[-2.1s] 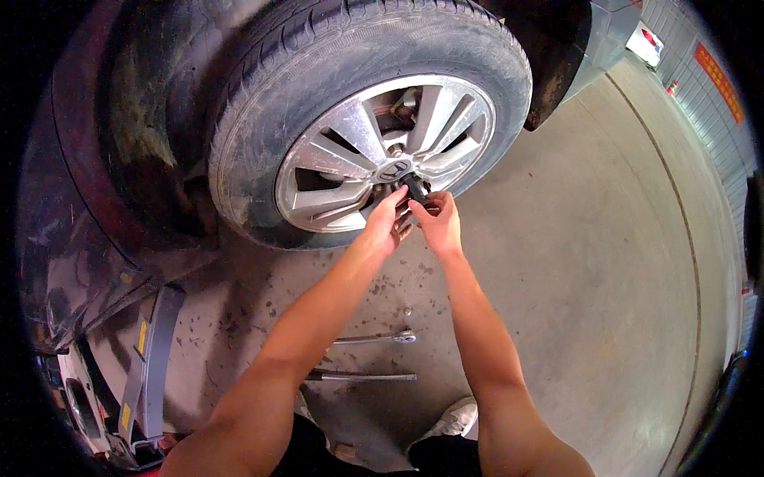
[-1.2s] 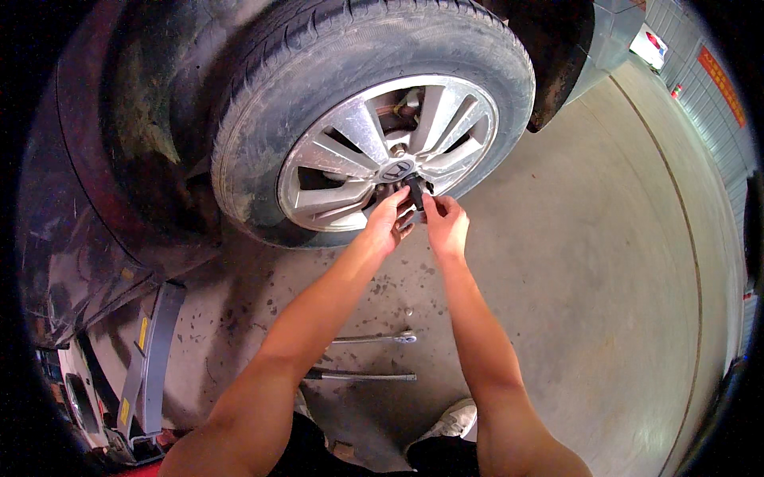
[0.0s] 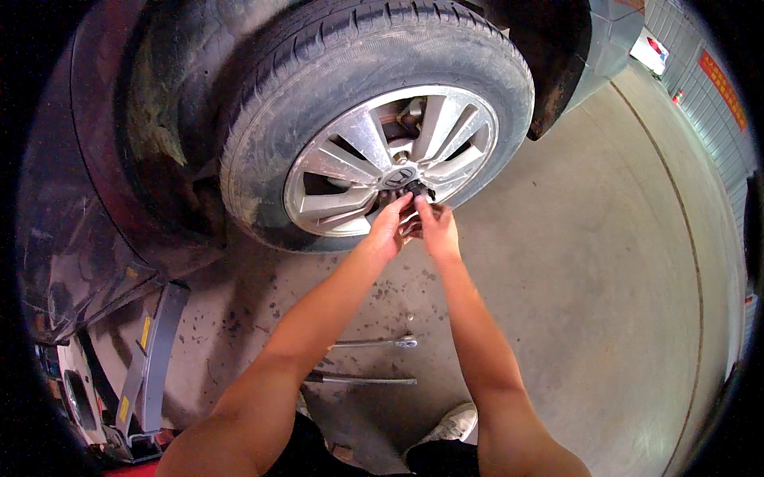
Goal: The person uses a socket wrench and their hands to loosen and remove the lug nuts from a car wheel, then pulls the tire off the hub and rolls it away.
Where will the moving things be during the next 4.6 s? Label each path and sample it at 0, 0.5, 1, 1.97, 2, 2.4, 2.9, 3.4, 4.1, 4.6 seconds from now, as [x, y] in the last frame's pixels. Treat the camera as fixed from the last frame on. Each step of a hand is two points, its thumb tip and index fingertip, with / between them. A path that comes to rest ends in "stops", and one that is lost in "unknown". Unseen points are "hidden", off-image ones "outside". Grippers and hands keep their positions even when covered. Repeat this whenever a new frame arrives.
black socket: [417, 194] [416, 201] [419, 200] [421, 201] [419, 198] [417, 200] [423, 225] [426, 238] [412, 179] [408, 173]
chrome lug nut: hidden hidden hidden hidden hidden hidden [419, 209] [408, 269] [398, 317] [394, 317]
left hand: [409, 193]/[413, 201] [409, 192]/[418, 203] [407, 194]/[416, 201] [405, 195]/[413, 201] [405, 195]/[413, 201] [404, 197]/[411, 202] [418, 204]/[420, 201] [406, 244]/[399, 240] [399, 320]/[399, 307] [389, 172]/[402, 176]
right hand: [420, 203]/[425, 206] [422, 198]/[413, 206] [428, 198]/[425, 204] [426, 199]/[424, 205] [426, 198]/[423, 205] [416, 203]/[418, 205] [436, 223]/[425, 215] [435, 225]/[429, 229] [424, 187]/[421, 185] [407, 175]/[420, 161]

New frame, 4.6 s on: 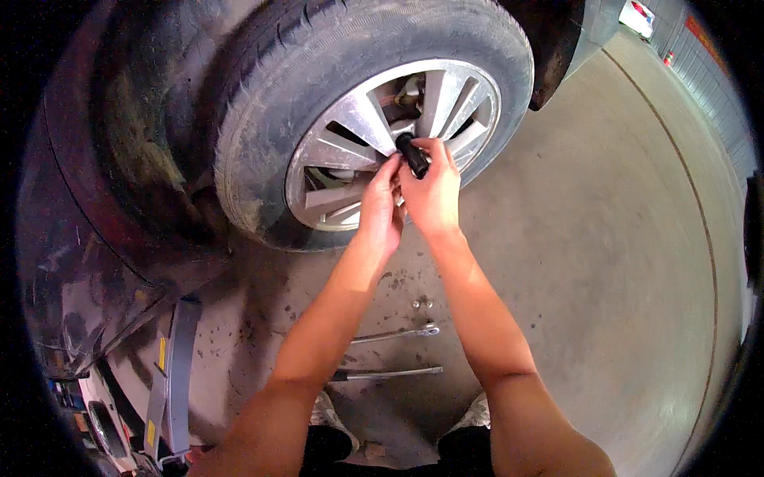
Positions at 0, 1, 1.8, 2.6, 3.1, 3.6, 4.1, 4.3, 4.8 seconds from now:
black socket: [412, 155] [414, 153] [411, 155] [415, 157] [412, 154] [407, 154] [413, 154] [412, 162] [423, 172]
left hand: [391, 157]/[406, 159] [415, 149]/[420, 158] [402, 151]/[409, 159] [412, 147]/[416, 157] [413, 149]/[420, 160] [397, 150]/[411, 160] [404, 147]/[418, 155] [411, 150]/[417, 156] [423, 164]/[424, 159]
right hand: [412, 157]/[423, 142] [425, 166]/[426, 172] [424, 158]/[433, 164] [412, 172]/[431, 164] [437, 156]/[427, 169] [420, 164]/[421, 171] [422, 165]/[425, 180] [411, 173]/[426, 171] [417, 183]/[423, 180]

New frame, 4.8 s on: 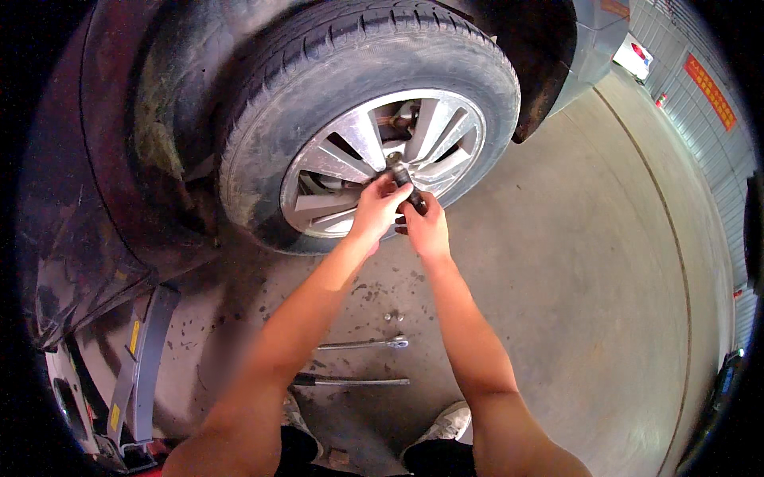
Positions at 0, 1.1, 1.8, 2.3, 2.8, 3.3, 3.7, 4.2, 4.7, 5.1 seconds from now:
black socket: [408, 190] [382, 204] stops
chrome lug nut: [396, 169] hidden [376, 320] stops
left hand: [410, 182]/[411, 178] [378, 322]/[373, 314] [370, 205]/[375, 211] [370, 199]/[374, 204] [370, 200]/[380, 213] [380, 200]/[389, 208] [382, 201]/[388, 210] [381, 201]/[385, 207] [371, 202]/[378, 210] [379, 208]/[381, 213]
right hand: [402, 199]/[407, 198] [394, 206]/[387, 219] [378, 225]/[384, 214] [387, 212]/[377, 219] [387, 216]/[384, 230] [386, 218]/[394, 223] [382, 215]/[384, 229] [379, 221]/[395, 218] [381, 213]/[389, 222] [386, 214]/[385, 224]

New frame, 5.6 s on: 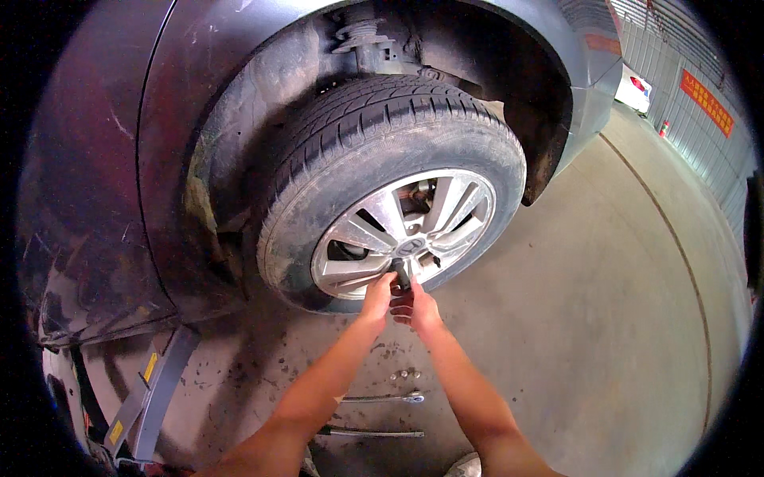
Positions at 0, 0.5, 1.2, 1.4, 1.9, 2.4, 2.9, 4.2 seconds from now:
black socket: [401, 273] [402, 274] [401, 272] [405, 274] [408, 277] [402, 287] [418, 304] [398, 263]
chrome lug nut: hidden hidden hidden hidden hidden [399, 272] [406, 282] [400, 368]
left hand: [394, 268]/[400, 275] [403, 268]/[406, 276] [398, 269]/[402, 275] [399, 267]/[407, 274] [407, 272]/[412, 277] [396, 279]/[401, 277] [414, 286]/[407, 277] [393, 283]/[394, 275]
right hand: [407, 277]/[399, 291] [411, 280]/[404, 291] [404, 280]/[412, 281] [410, 283]/[415, 287] [406, 291]/[417, 285] [396, 295]/[398, 294] [421, 313]/[426, 309] [403, 269]/[402, 272]

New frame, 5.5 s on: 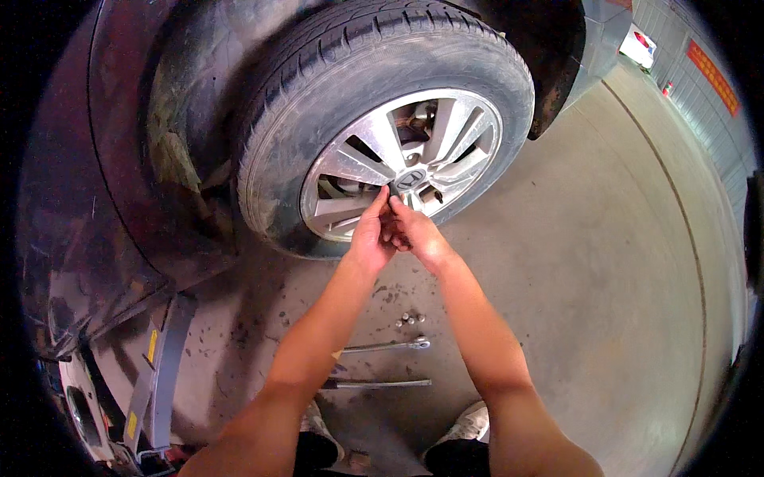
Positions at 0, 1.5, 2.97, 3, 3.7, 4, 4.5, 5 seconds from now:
left hand: [383, 189]/[398, 205] [359, 190]/[384, 204] [369, 183]/[398, 190] [369, 183]/[399, 191] [372, 179]/[399, 194] [368, 183]/[398, 197] stops
right hand: [395, 196]/[385, 224] [388, 190]/[386, 215] [388, 199]/[411, 193] [387, 199]/[407, 194] [394, 201]/[416, 198] [398, 196]/[399, 216] [396, 196]/[404, 204] [393, 198]/[407, 202]

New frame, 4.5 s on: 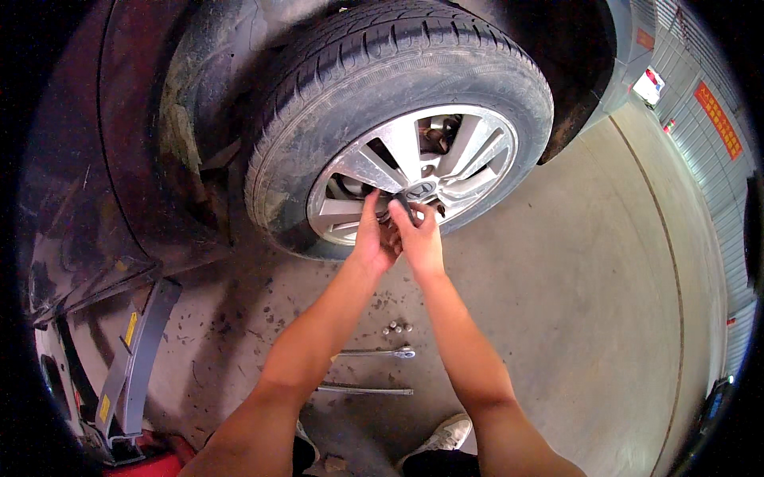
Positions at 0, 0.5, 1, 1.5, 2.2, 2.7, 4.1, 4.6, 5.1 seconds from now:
black socket: [405, 207] [400, 203] [404, 210] [400, 211] [402, 213] [402, 210] [426, 230] [430, 241] [430, 311]
chrome lug nut: hidden hidden hidden hidden hidden hidden [420, 219] [401, 217] [384, 330]
left hand: [374, 188]/[406, 205] [372, 188]/[398, 201] [370, 187]/[398, 202] [373, 189]/[402, 206] [375, 189]/[404, 206] [374, 190]/[404, 203] [419, 223]/[416, 217] [405, 221]/[398, 212] [384, 343]/[387, 333]
right hand: [401, 204]/[406, 213] [397, 206]/[408, 211] [403, 200]/[402, 218] [402, 205]/[401, 230] [398, 213]/[401, 231] [393, 217]/[407, 212] [418, 233]/[426, 221] [421, 249]/[431, 242] [431, 320]/[439, 324]

